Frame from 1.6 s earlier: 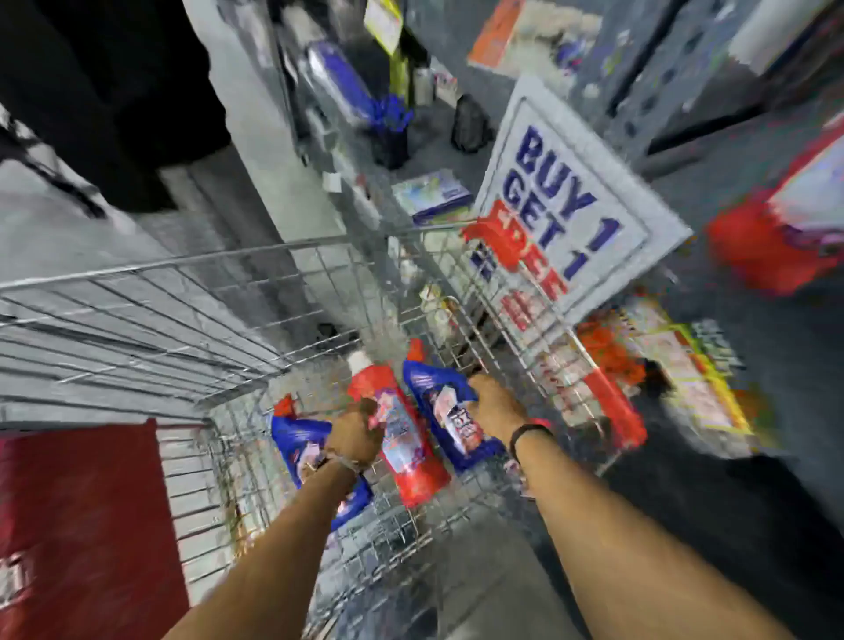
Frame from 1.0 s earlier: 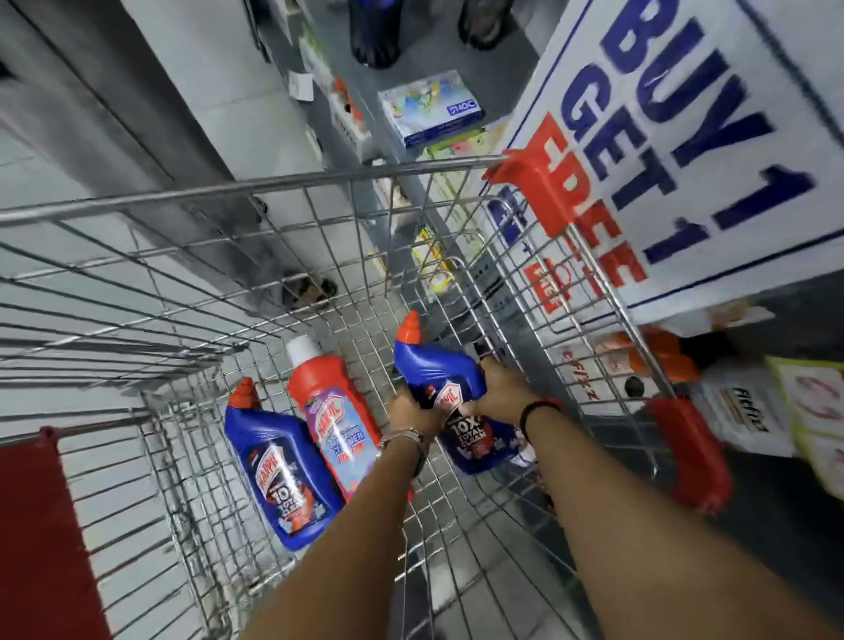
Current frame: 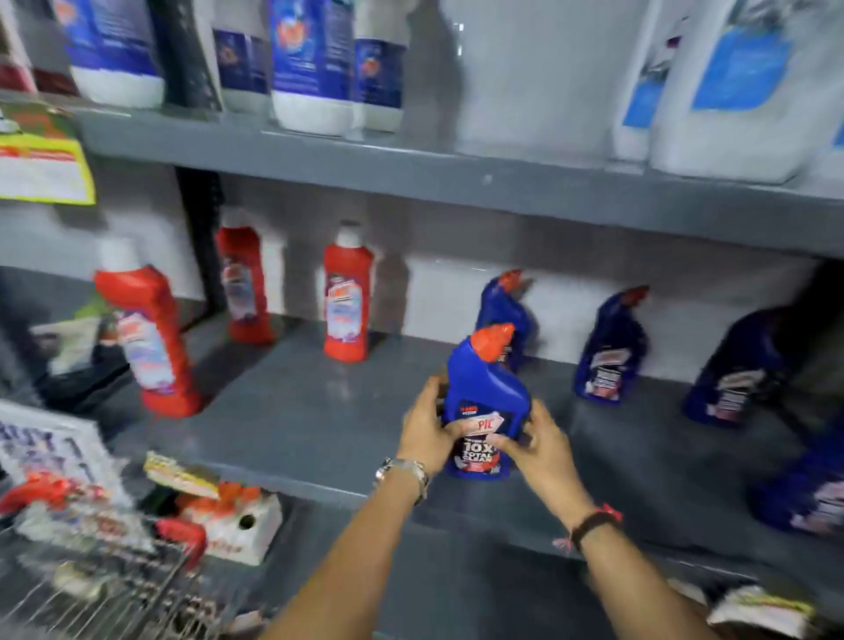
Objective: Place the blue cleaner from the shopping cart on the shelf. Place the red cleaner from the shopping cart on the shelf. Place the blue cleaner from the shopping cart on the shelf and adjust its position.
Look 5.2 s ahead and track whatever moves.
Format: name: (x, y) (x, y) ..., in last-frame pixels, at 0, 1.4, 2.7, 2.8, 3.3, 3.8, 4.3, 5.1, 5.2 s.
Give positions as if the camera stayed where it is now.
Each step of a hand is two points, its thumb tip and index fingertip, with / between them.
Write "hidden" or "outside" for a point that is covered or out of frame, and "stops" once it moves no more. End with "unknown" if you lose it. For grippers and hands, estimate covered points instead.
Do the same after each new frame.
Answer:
blue Harpic toilet cleaner bottle: (484, 406) hidden (501, 410) stops
red Harpic bathroom cleaner bottle: hidden outside (315, 351) (316, 350) (405, 414) stops
blue Harpic toilet cleaner bottle: outside outside outside outside outside outside outside (213, 481) (350, 443)
left hand: (475, 424)/(464, 388) outside (315, 385)/(302, 352) (317, 385)/(302, 355) outside outside outside (237, 520)/(213, 469) (353, 490)/(333, 435)
right hand: (484, 441)/(500, 402) outside (328, 392)/(338, 368) (329, 392)/(341, 364) (32, 598)/(39, 565) outside outside (260, 520)/(269, 477) (362, 494)/(374, 454)

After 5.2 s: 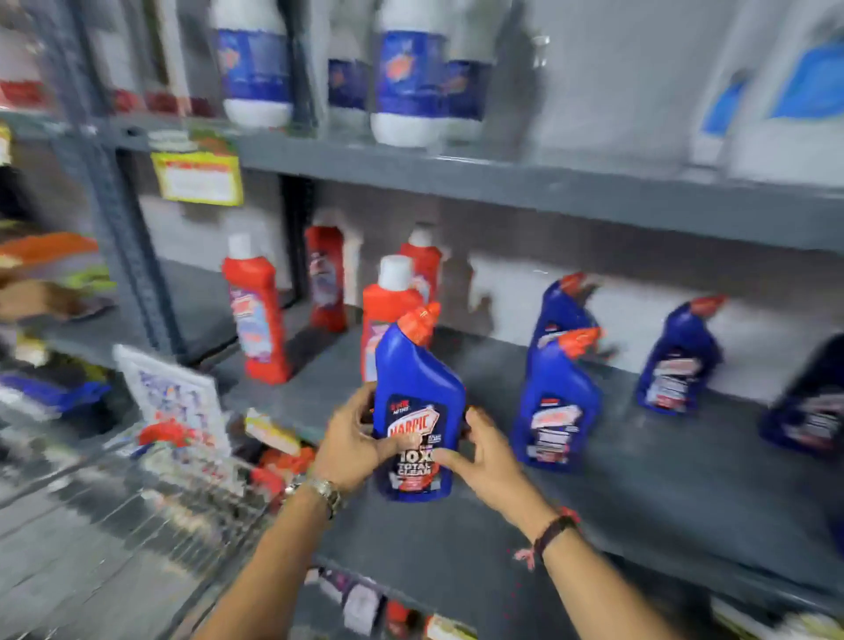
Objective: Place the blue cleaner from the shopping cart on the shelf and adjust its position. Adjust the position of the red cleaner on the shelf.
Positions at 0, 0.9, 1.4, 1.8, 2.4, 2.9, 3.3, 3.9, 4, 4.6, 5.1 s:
red Harpic bathroom cleaner bottle: (388, 317) (388, 317) (388, 317) (388, 317) (388, 317) (388, 317) (388, 317) (388, 317) (388, 317) (388, 317) (371, 313)
blue Harpic toilet cleaner bottle: (417, 412) (717, 449) (709, 449) (713, 451) (715, 449) (723, 463) stops
left hand: (417, 450)/(403, 403) (704, 506)/(685, 459) (694, 515)/(667, 479) (698, 518)/(671, 478) (696, 515)/(667, 478) (542, 476)/(508, 436) (548, 465)/(532, 437) (543, 466)/(526, 436) (543, 466)/(527, 436) (409, 406)/(349, 387) (368, 400)/(363, 388)
right hand: (424, 456)/(436, 425) (714, 514)/(736, 472) (712, 518)/(728, 486) (717, 517)/(731, 486) (717, 518)/(732, 491) (625, 510)/(626, 488) (564, 468)/(583, 454) (558, 467)/(581, 455) (557, 467)/(580, 455) (441, 440)/(455, 416) (370, 409)/(391, 396)

